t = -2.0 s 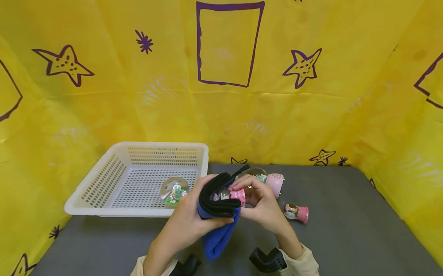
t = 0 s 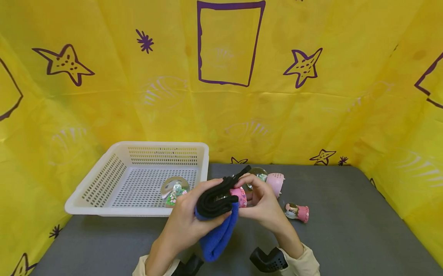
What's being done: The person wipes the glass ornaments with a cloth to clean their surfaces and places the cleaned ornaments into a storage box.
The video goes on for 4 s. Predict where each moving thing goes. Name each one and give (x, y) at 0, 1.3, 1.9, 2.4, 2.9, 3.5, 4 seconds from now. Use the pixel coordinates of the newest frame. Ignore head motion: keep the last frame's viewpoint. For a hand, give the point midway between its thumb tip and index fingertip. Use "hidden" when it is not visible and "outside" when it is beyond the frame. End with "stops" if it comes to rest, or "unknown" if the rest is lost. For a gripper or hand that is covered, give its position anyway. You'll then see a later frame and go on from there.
left hand: (224, 199) (223, 196) (212, 192) (220, 198) (215, 194) (224, 197) (217, 193)

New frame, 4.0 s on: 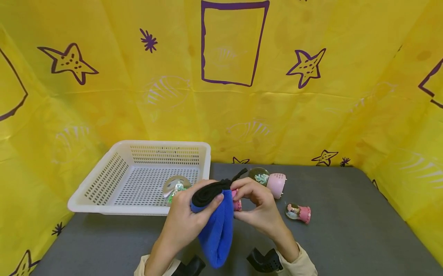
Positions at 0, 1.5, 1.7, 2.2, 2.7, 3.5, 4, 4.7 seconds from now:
small snow globe with pink base: (228, 200) (236, 201) (236, 200) (237, 197) (238, 198) (238, 199) (233, 199) (231, 202)
left hand: (219, 192) (223, 203) (221, 202) (223, 197) (216, 203) (223, 202) (225, 200) (218, 194)
right hand: (230, 208) (235, 203) (234, 199) (233, 198) (234, 199) (231, 202) (231, 201) (228, 204)

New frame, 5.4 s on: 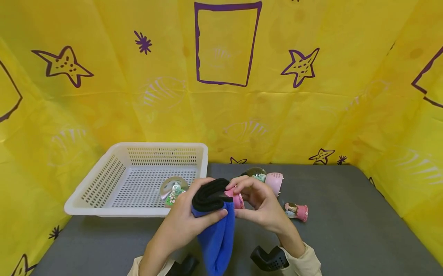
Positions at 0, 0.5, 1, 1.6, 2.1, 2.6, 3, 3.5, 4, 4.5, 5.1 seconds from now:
blue and black cloth: (215, 220) (211, 214) (216, 210) (217, 212) (217, 210) (217, 217) (214, 218) (212, 222) (210, 221) (208, 209) (201, 202)
small snow globe with pink base: (230, 199) (225, 195) (231, 192) (231, 193) (232, 189) (232, 188) (236, 191) stops
left hand: (220, 198) (211, 192) (219, 194) (220, 195) (219, 194) (216, 196) (213, 199) (217, 201) (213, 198) (206, 187) (198, 183)
right hand: (230, 204) (227, 194) (230, 193) (232, 196) (231, 186) (233, 186) (236, 189) (235, 188) (234, 183) (234, 183) (232, 191)

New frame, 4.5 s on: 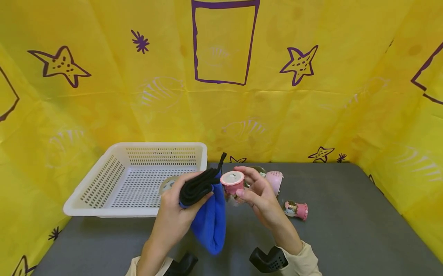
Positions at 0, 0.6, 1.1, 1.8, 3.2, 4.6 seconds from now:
blue and black cloth: (207, 208) (200, 201) (210, 213) (208, 216) (208, 214) (205, 215)
small snow globe with pink base: (234, 188) (236, 188) (229, 194) (227, 198) (224, 199) (224, 200)
left hand: (205, 186) (197, 182) (216, 193) (212, 189) stops
right hand: (233, 181) (231, 190) (228, 196) (225, 201) (224, 204) (224, 205)

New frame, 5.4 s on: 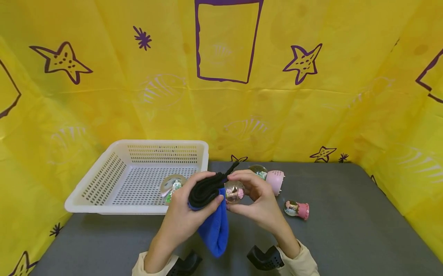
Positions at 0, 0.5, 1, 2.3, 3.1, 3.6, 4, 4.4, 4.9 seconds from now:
blue and black cloth: (210, 209) (209, 207) (206, 210) (205, 209) (204, 203) (204, 209) (210, 209) (203, 210) (201, 208)
small snow globe with pink base: (228, 192) (227, 194) (224, 197) (222, 199) (228, 193) (228, 199) (229, 194) (228, 200) (228, 195)
left hand: (217, 189) (215, 191) (212, 187) (212, 187) (205, 182) (206, 183) (211, 187) (208, 185) (201, 182)
right hand: (226, 194) (224, 196) (226, 204) (223, 207) (232, 200) (230, 205) (229, 205) (230, 206) (228, 200)

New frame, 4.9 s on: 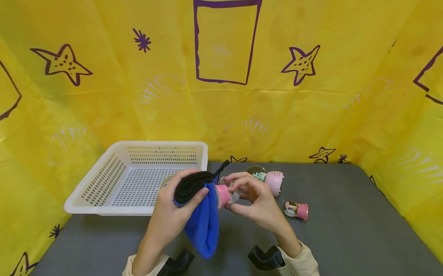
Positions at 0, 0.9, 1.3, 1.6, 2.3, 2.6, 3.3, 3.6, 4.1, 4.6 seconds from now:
blue and black cloth: (199, 208) (154, 194) (154, 194) (153, 193) (156, 193) (158, 192) (161, 195) (164, 196) (167, 196) (171, 198)
small snow globe with pink base: (226, 195) (206, 180) (191, 167) (185, 168) (185, 170) (184, 174) (187, 177) stops
left hand: (200, 182) (143, 168) (145, 168) (144, 168) (149, 169) (151, 169) (154, 169) (159, 171) (163, 172) (167, 173)
right hand: (227, 200) (204, 182) (189, 168) (184, 167) (184, 173) (186, 175) (184, 174) (187, 173) (206, 177) (230, 183)

